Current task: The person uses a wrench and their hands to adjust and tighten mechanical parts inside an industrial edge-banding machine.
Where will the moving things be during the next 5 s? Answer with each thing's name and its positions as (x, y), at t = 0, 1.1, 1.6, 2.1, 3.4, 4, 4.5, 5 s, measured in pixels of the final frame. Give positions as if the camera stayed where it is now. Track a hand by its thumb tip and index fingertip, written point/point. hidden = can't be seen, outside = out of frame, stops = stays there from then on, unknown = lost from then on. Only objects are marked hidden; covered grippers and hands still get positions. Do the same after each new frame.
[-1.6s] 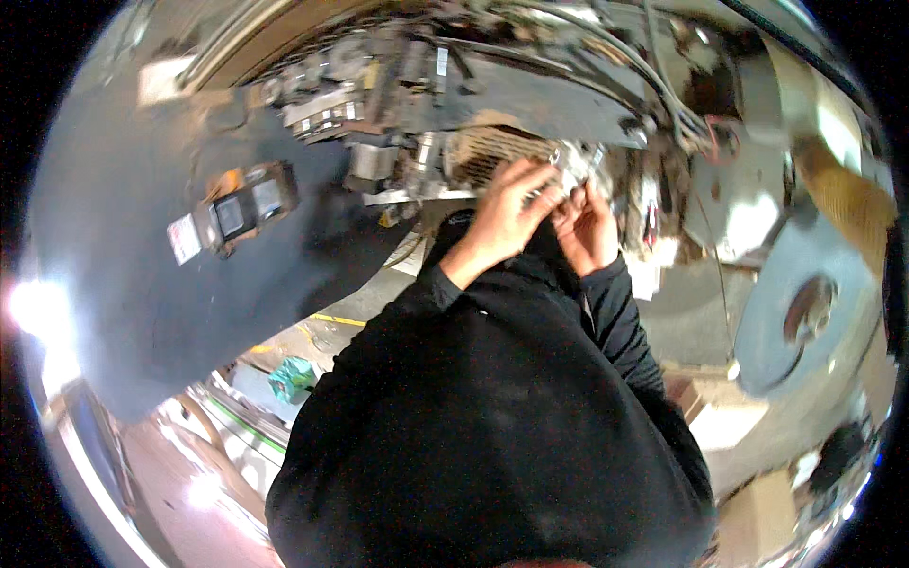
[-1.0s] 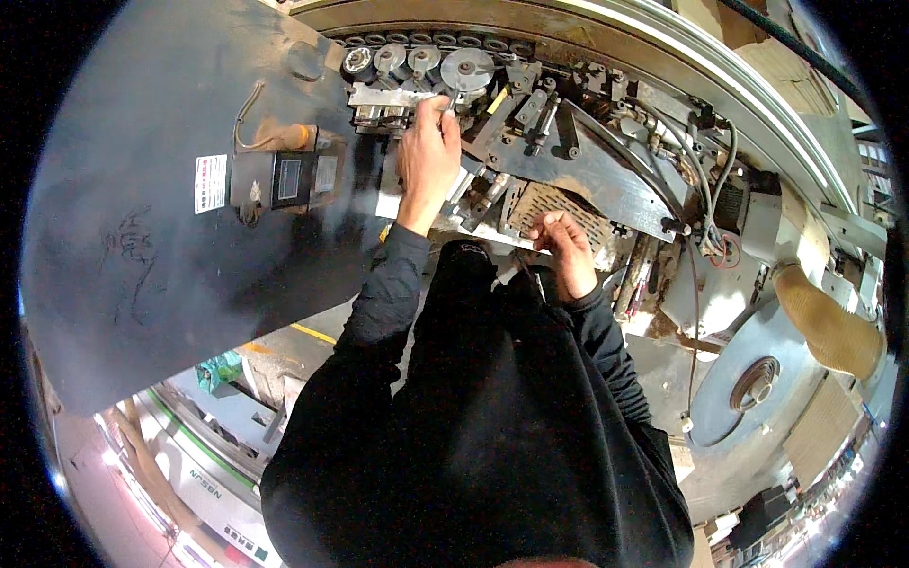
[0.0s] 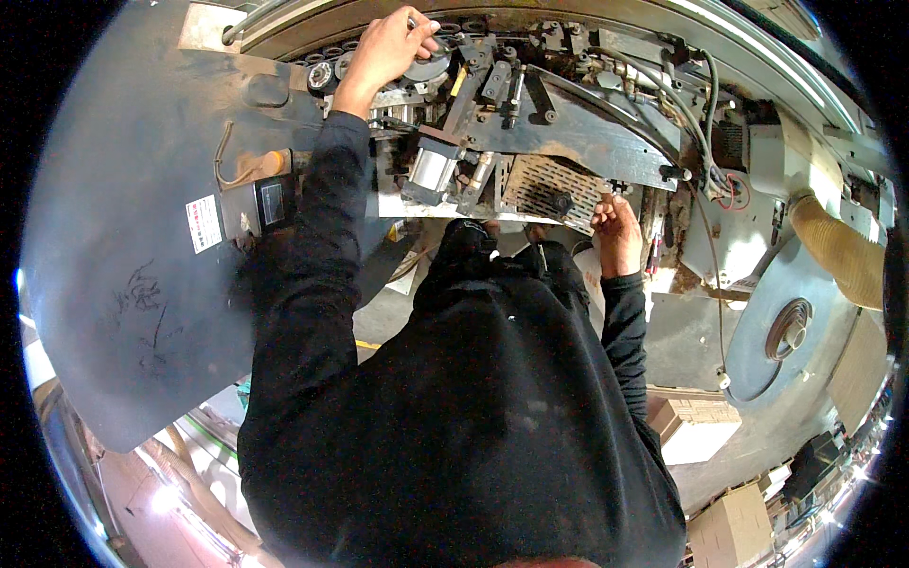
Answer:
small silver wrench: (423, 31) (405, 45) (416, 43) (420, 61) (454, 72) (451, 83) (457, 76) hidden
left hand: (433, 23)/(423, 33) (421, 37)/(416, 43) (425, 34)/(421, 44) (431, 50)/(423, 53) (461, 86)/(451, 84) (466, 75)/(448, 69) (459, 70)/(445, 64) (410, 23)/(417, 40)
right hand: (621, 202)/(607, 199) (613, 188)/(602, 192) (579, 171)/(569, 175) (558, 164)/(552, 168) (460, 59)/(457, 48) (463, 56)/(459, 44) (462, 54)/(460, 41) (460, 55)/(464, 26)

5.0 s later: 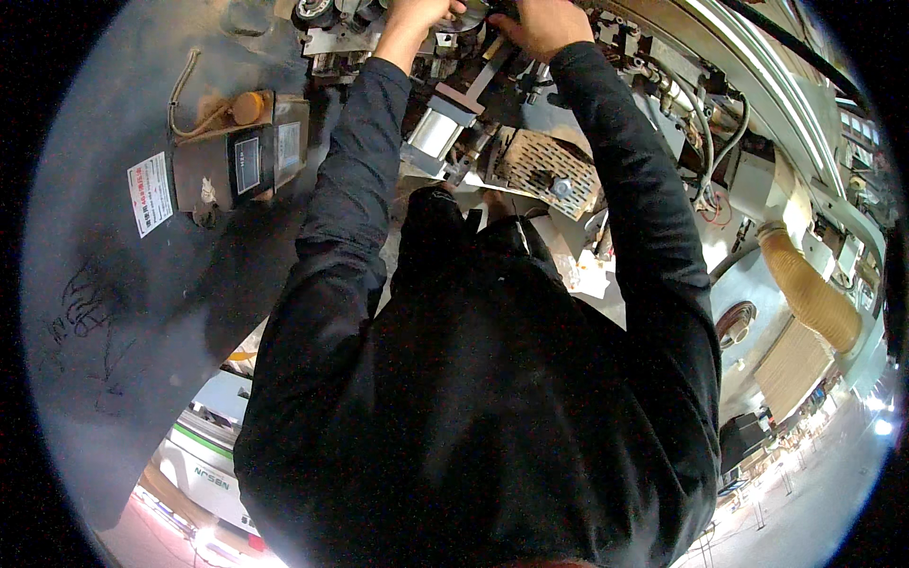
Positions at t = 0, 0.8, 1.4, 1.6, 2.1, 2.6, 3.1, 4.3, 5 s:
small silver wrench: hidden hidden (402, 54) (391, 89) hidden hidden hidden (406, 78) (397, 148)
dark edge-banding strip: hidden hidden hidden hidden hidden (595, 77) (627, 89) (614, 96) hidden
left hand: outside outside/(479, 10) (418, 39)/(416, 65) (415, 79)/(423, 92) (510, 3)/(485, 5) (515, 1)/outside (502, 2)/outside (429, 72)/(437, 74) (416, 141)/(425, 151)
right hand: (499, 14)/outside (518, 11)/outside (532, 9)/(538, 1) (540, 9)/(553, 7) (543, 9)/(549, 9) (602, 88)/(623, 76) (635, 120)/(649, 103) (608, 112)/(644, 109) (546, 9)/(558, 4)

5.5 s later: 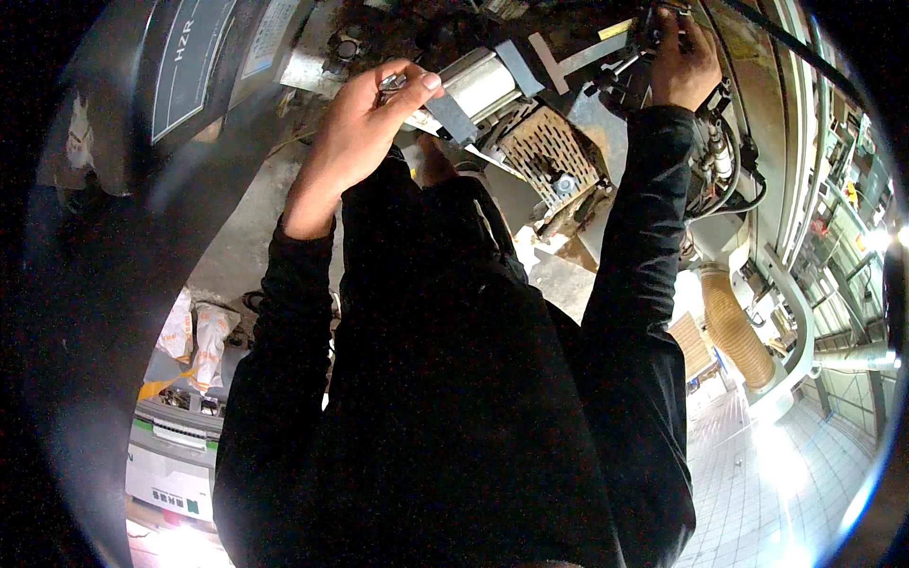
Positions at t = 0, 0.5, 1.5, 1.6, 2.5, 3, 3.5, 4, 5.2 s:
small silver wrench: (393, 82) (390, 77) (417, 46) (425, 39) outside outside outside outside (374, 81)
dark edge-banding strip: hidden hidden hidden hidden hidden (687, 166) (687, 166) (687, 166) (657, 105)
left hand: (432, 79)/(437, 93) (434, 75)/(430, 91) (467, 48)/(467, 59) (478, 37)/(476, 49) outside outside outside outside (410, 63)/(398, 101)
right hand: (665, 16)/(671, 12) (666, 17)/(670, 17) (670, 15)/(676, 3) (670, 15)/(675, 3) (647, 6)/outside (644, 5)/outside (637, 3)/outside (648, 68)/(666, 57) (641, 113)/(669, 128)

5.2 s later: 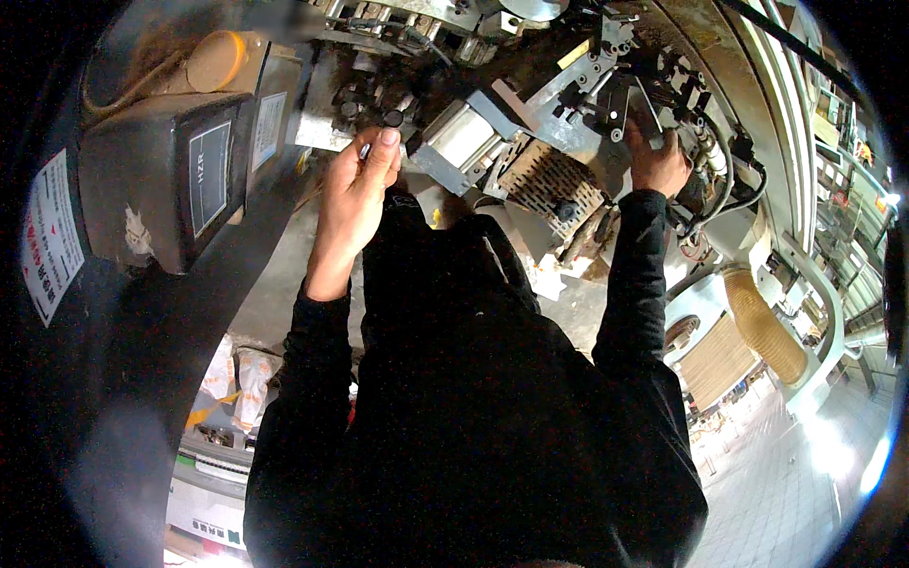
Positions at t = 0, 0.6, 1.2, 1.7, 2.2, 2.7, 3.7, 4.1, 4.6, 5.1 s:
small silver wrench: (365, 151) (380, 143) (404, 118) (428, 105) (442, 104) (415, 118) (373, 131) (345, 142) (364, 137) (374, 138)
dark edge-banding strip: (646, 114) (640, 116) (626, 120) (627, 120) (627, 119) (642, 113) (647, 113) stops
left hand: (392, 130)/(390, 164) (403, 127)/(396, 163) (432, 106)/(418, 141) (457, 95)/(436, 128) (473, 95)/(449, 124) (447, 105)/(435, 132) (402, 115)/(395, 145) (370, 124)/(368, 155) (390, 122)/(383, 153) (400, 122)/(390, 153)
right hand: (632, 125)/(663, 134) (638, 132)/(656, 132) (626, 139)/(643, 139) (619, 132)/(639, 144) (626, 141)/(648, 137) (635, 126)/(659, 136) (630, 120)/(664, 127) (643, 140)/(671, 142) (633, 115)/(667, 130) (634, 121)/(672, 131)

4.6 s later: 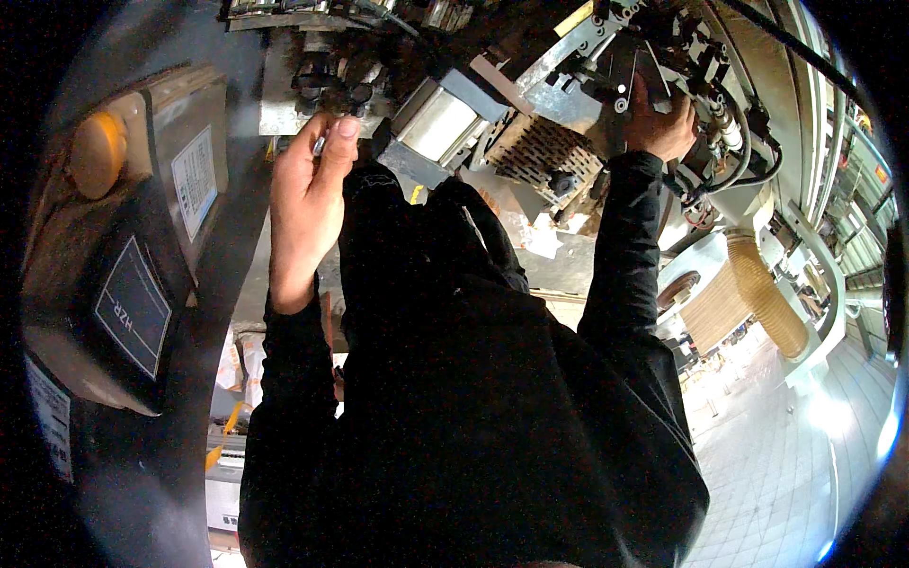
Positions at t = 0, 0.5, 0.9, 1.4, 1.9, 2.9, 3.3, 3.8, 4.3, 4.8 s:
small silver wrench: (320, 143) (332, 142) (326, 149) (348, 125) (387, 33) hidden outside outside outside outside
dark edge-banding strip: (652, 74) (652, 80) (658, 96) (649, 72) (692, 148) stops
left hand: (347, 122)/(346, 155) (360, 119)/(355, 154) (355, 129)/(353, 154) (385, 102)/(376, 129) outside unknown
right hand: (635, 77)/(673, 93) (635, 83)/(678, 95) (648, 108)/(681, 121) (630, 75)/(665, 91) (656, 37)/(678, 32) outside outside outside (641, 50)/(647, 23) (623, 138)/(622, 120)

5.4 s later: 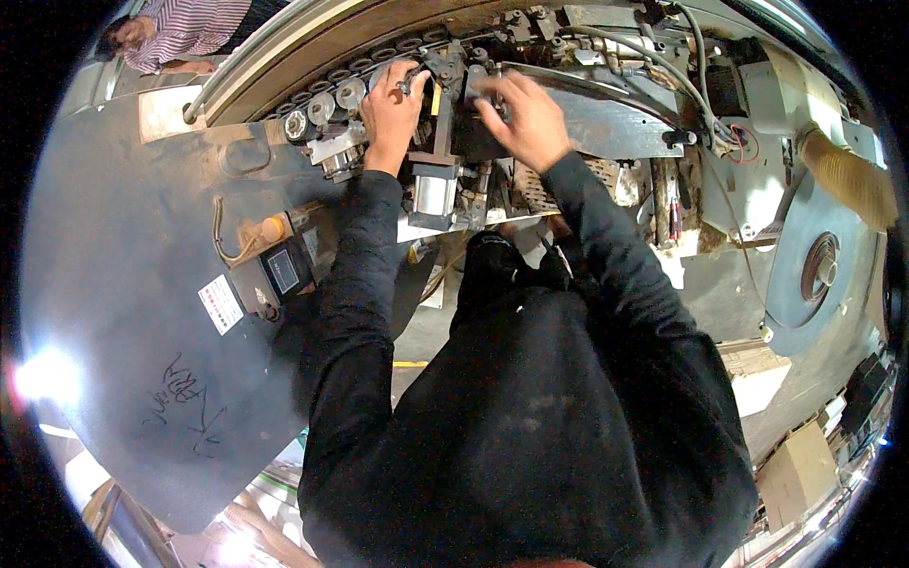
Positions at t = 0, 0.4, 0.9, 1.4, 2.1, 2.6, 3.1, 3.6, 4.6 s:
small silver wrench: (411, 80) (423, 72) (435, 67) (432, 66) (418, 96) (446, 212) (505, 238) (552, 186) (565, 170)
dark edge-banding strip: (599, 91) (599, 91) (599, 91) (599, 91) (599, 91) (568, 76) (592, 65) (592, 66) (581, 70)
left hand: (427, 72)/(413, 66) (431, 74)/(416, 62) (424, 78)/(423, 63) (422, 78)/(422, 63) (431, 85)/(423, 83) (454, 181)/(471, 191) (489, 230)/(490, 231) (537, 218)/(540, 201) (432, 48)/(416, 63)
right hand: (486, 105)/(485, 88) (452, 73)/(450, 46) (441, 67)/(437, 43) (439, 64)/(436, 42) (439, 66)/(435, 45) (596, 101)/(609, 74) (602, 84)/(639, 75) (595, 89)/(634, 68) (586, 88)/(628, 73)

